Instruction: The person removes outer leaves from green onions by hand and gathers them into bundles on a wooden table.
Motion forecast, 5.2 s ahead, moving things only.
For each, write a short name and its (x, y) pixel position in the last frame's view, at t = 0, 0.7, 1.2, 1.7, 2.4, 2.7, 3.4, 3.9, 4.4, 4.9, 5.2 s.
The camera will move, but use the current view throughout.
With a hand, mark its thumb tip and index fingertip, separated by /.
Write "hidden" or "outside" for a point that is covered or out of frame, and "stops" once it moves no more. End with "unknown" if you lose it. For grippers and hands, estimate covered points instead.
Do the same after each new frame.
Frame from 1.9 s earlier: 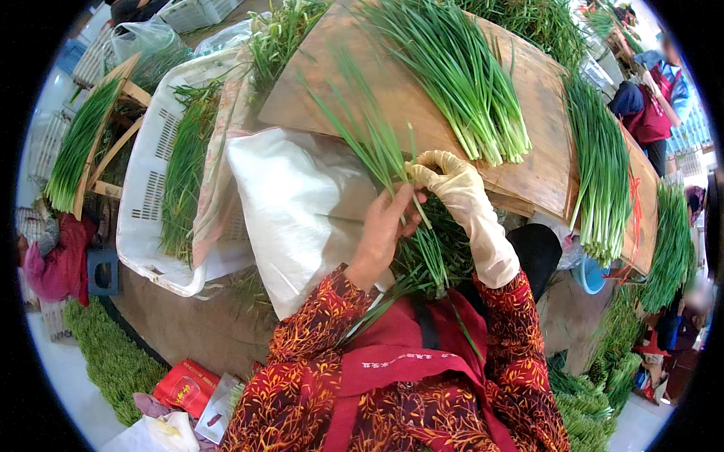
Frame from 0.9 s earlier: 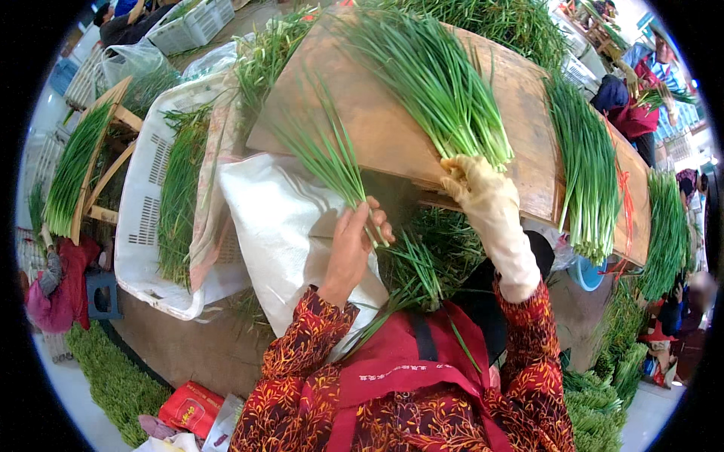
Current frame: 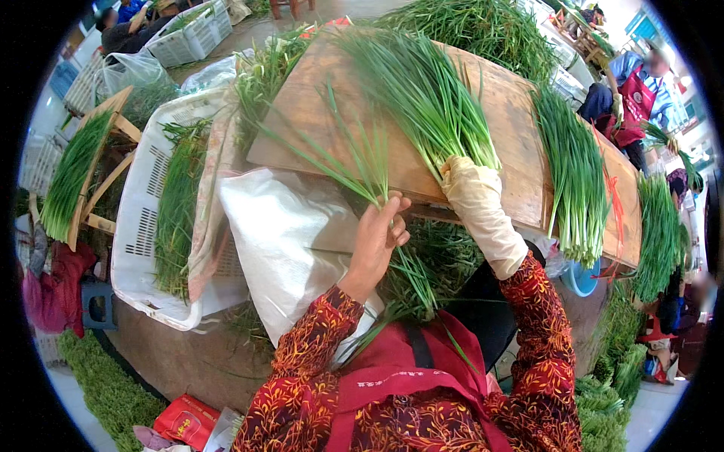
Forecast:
bunch of green onions: (368, 175) (376, 169) (366, 174) (358, 178) (245, 160) (329, 180) (360, 173) (354, 175) (351, 180) (342, 180) (344, 180)
left hand: (395, 198)/(400, 197) (400, 195)/(400, 193) (389, 215)/(388, 211) (378, 216)/(379, 215) (292, 186)/(306, 179) (360, 205)/(370, 202) (393, 215)/(393, 211) (387, 216)/(385, 212) (384, 213)/(381, 211) (370, 220)/(380, 216) (372, 222)/(379, 220)
right hand: (443, 173)/(451, 170) (418, 227)/(429, 224) (403, 202)/(406, 199) (455, 283)/(452, 284) (468, 173)/(477, 167) (480, 166)/(482, 170) (416, 209)/(408, 223) (417, 219)/(414, 214) (426, 249)/(422, 246) (395, 202)/(390, 205) (394, 208)/(392, 204)

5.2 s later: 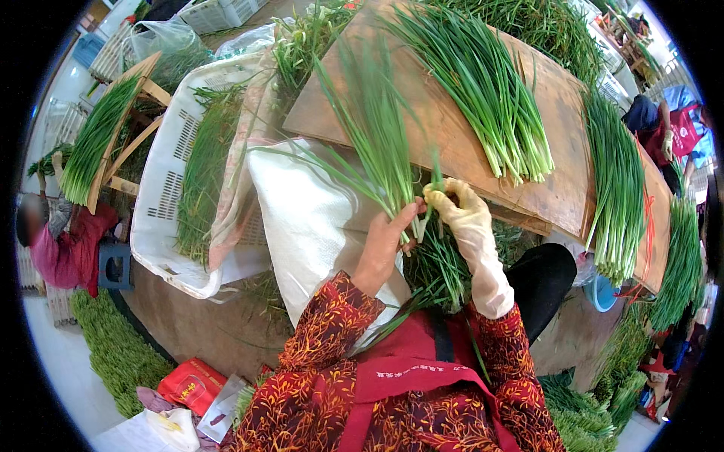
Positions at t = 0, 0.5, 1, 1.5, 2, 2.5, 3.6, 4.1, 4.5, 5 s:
bunch of green onions: (385, 158) (387, 152) (390, 174) (383, 151) (421, 151) (398, 151) (391, 138) (391, 150) (392, 148) (380, 152)
left hand: (410, 205)/(417, 203) (413, 211)/(421, 207) (411, 220)/(420, 213) (407, 192)/(420, 190) (464, 181)/(465, 181) (444, 195)/(449, 199) (445, 170)/(445, 165) (431, 178)/(432, 172) (437, 189)/(437, 181) (422, 179)/(429, 176)
right hand: (435, 193)/(433, 189) (473, 258)/(477, 246) (431, 193)/(431, 196) (499, 193)/(504, 181) (477, 213)/(483, 203) (456, 183)/(453, 176) (474, 197)/(481, 194) (472, 184)/(469, 182) (445, 172)/(450, 166) (527, 187)/(510, 188)

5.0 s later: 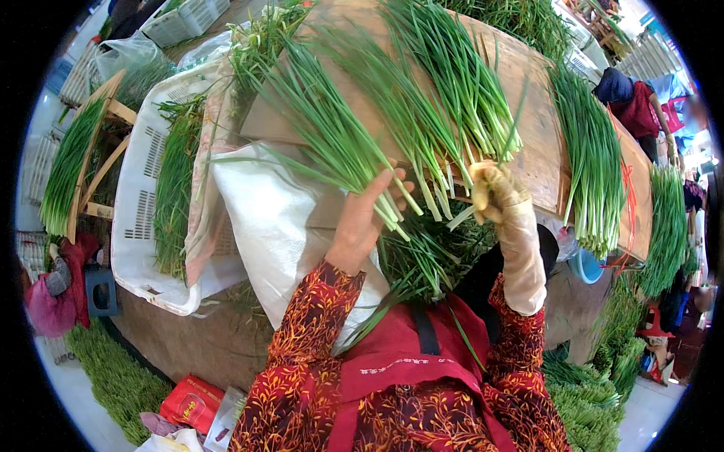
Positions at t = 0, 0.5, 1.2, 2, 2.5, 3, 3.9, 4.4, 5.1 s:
bunch of green onions: (342, 147) (362, 146) (274, 143) (299, 151) (233, 157) (330, 154) (339, 158) (318, 156) (317, 177)
left hand: (386, 170)/(394, 166) (418, 174)/(419, 176) (317, 153)/(330, 145) (342, 173)/(351, 168) (320, 159)/(329, 148) (392, 176)/(395, 172) (396, 192)/(399, 196) (369, 174)/(375, 174) (380, 206)/(377, 197)
right hand: (497, 169)/(479, 171) (441, 172)/(436, 177) (470, 252)/(460, 253) (429, 213)/(417, 216) (427, 260)/(428, 242) (433, 211)/(442, 203) (412, 177)/(410, 172) (472, 276)/(469, 266) (379, 174)/(379, 161)

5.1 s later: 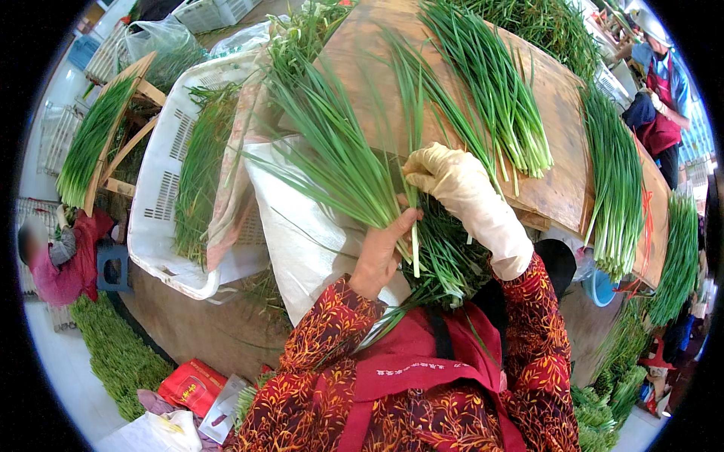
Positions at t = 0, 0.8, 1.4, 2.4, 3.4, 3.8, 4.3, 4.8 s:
bunch of green onions: (353, 175) (366, 177) (378, 194) (392, 191) (403, 183) (405, 183) (409, 188) (329, 178)
left hand: (413, 210)/(409, 201) (385, 201)/(423, 209) (421, 244)/(433, 243) (438, 247)/(437, 222) (446, 242)/(450, 227) (453, 238)/(458, 248) (445, 236)/(449, 243) (365, 219)/(375, 202)
right hand: (415, 178)/(415, 166) (453, 168)/(452, 165) (535, 68)/(527, 75) (395, 139)/(399, 116) (415, 198)/(412, 183) (376, 158)/(394, 147) (372, 143)/(374, 144) (601, 159)/(576, 135)

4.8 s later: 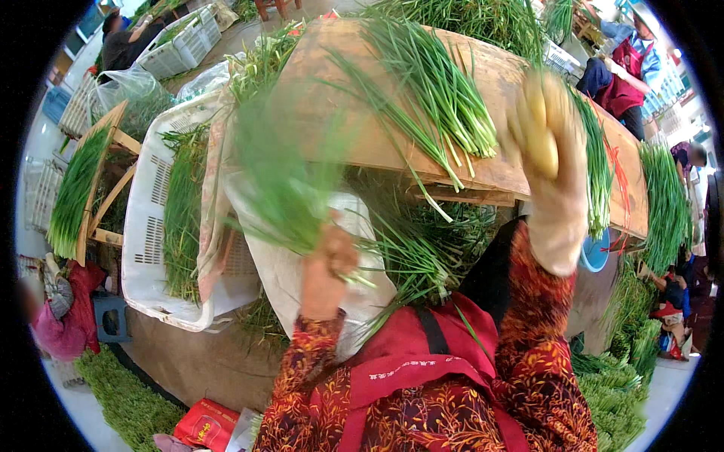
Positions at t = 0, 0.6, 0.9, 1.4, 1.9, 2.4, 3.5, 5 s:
bunch of green onions: (292, 198) (317, 165) (324, 153) (338, 152) (324, 150) (328, 146) (293, 158) (328, 163)
left hand: (330, 229)/(339, 213) (368, 174)/(377, 169) (386, 165)/(388, 158) (393, 163)/(402, 166) (383, 161)/(383, 162) (376, 165)/(391, 156) (346, 171)/(354, 166) (379, 181)/(389, 182)
right hand: (528, 116)/(501, 102) (436, 148)/(446, 147) (443, 130)/(438, 128) (442, 193)/(437, 189) (512, 281)/(503, 285) (419, 201)/(406, 215) (455, 278)/(454, 266) (421, 183)/(413, 178)

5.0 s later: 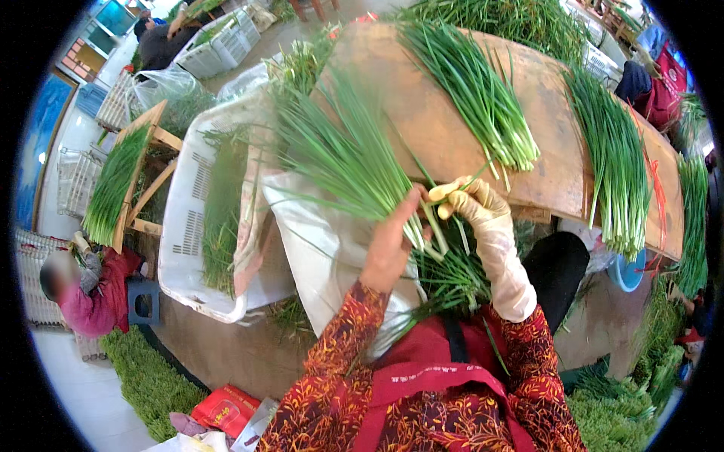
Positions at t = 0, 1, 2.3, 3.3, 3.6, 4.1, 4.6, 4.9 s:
bunch of green onions: (364, 172) (371, 170) (396, 134) (413, 139) (422, 146) (378, 139) (394, 139) (395, 134)
left hand: (414, 192)/(425, 192) (417, 200)/(432, 199) (450, 156)/(455, 153) (461, 163)/(466, 163) (465, 170)/(476, 172) (428, 157)/(439, 158) (432, 160)/(444, 157) (439, 155)/(449, 149)
right hand: (455, 196)/(448, 190) (427, 214)/(432, 207) (500, 149)/(508, 150) (477, 189)/(480, 180) (479, 178)/(472, 176) (516, 220)/(509, 221) (529, 147)/(538, 137) (537, 133)/(539, 133)

